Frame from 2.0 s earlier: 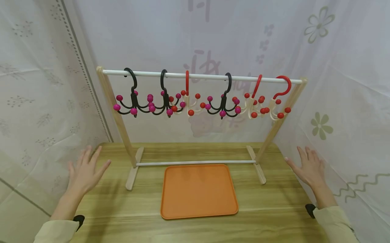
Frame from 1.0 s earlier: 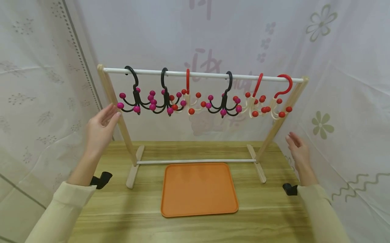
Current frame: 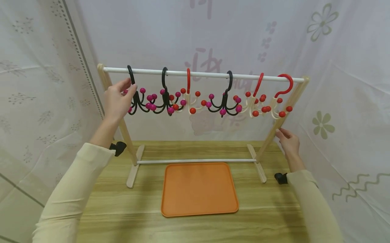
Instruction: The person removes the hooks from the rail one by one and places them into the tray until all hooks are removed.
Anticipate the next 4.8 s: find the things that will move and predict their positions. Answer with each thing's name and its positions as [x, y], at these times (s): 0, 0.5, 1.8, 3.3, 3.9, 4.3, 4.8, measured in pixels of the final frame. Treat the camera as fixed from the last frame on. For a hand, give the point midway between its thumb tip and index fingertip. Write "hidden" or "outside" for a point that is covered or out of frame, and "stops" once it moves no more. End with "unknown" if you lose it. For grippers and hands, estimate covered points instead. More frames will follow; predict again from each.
black hook with pink balls: [136, 98] [136, 97] [123, 91] [154, 136] [170, 153] [174, 162] [177, 170]
left hand: [127, 80] [129, 76] [113, 66] [147, 125] [164, 145] [170, 155] [173, 163]

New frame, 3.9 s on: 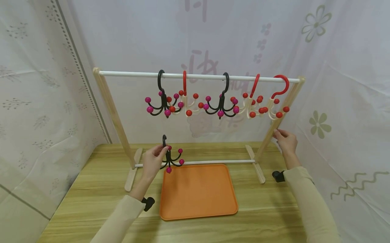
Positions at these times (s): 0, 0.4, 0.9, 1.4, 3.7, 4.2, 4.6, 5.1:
black hook with pink balls: [168, 156] [172, 164] [175, 172] [177, 174] stops
black hook with pink balls: [164, 101] [164, 101] [164, 101] [164, 101] [164, 101] [164, 100] [162, 100] [156, 95]
left hand: [162, 147] [168, 157] [172, 166] [174, 169] [149, 91] [157, 84] [157, 82] [151, 75]

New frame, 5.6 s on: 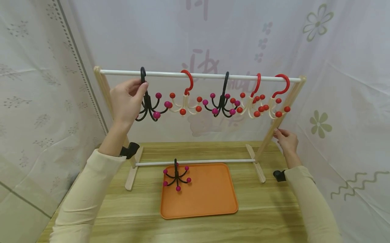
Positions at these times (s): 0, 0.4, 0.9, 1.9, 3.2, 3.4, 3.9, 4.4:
black hook with pink balls: [147, 102] [149, 115] [160, 131] [189, 153] [201, 173] stops
left hand: [141, 82] [142, 97] [155, 116] [187, 143] [201, 169] stops

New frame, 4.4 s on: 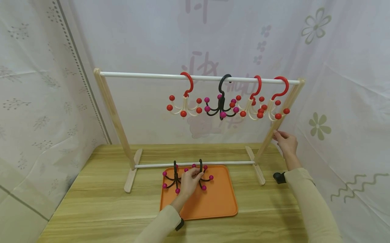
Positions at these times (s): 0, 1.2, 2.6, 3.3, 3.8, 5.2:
left hand: [198, 173] [149, 121] [112, 124] stops

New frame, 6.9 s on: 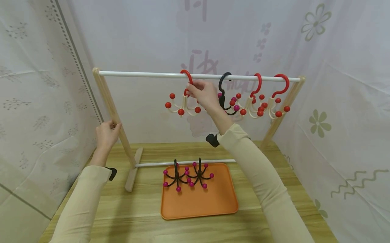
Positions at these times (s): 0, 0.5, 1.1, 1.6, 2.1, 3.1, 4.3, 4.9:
red and cream hook with red balls: [185, 101] [180, 100] [183, 116] [192, 128] [202, 139] [216, 158] [221, 175] [219, 174]
right hand: [182, 84] [181, 83] [185, 101] [194, 116] [203, 128] [216, 149] [218, 170] [216, 171]

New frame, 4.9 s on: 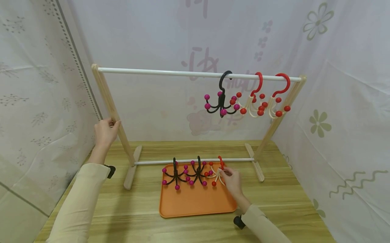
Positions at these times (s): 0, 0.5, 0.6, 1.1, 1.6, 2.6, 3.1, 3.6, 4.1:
black hook with pink balls: [221, 101] [221, 101] [221, 101] [221, 101] [221, 101] [224, 101] [226, 101] [223, 97] [210, 110]
right hand: [215, 170] [222, 154] [226, 147] [233, 107] [222, 88] [220, 84] [224, 83] [222, 80] [209, 94]

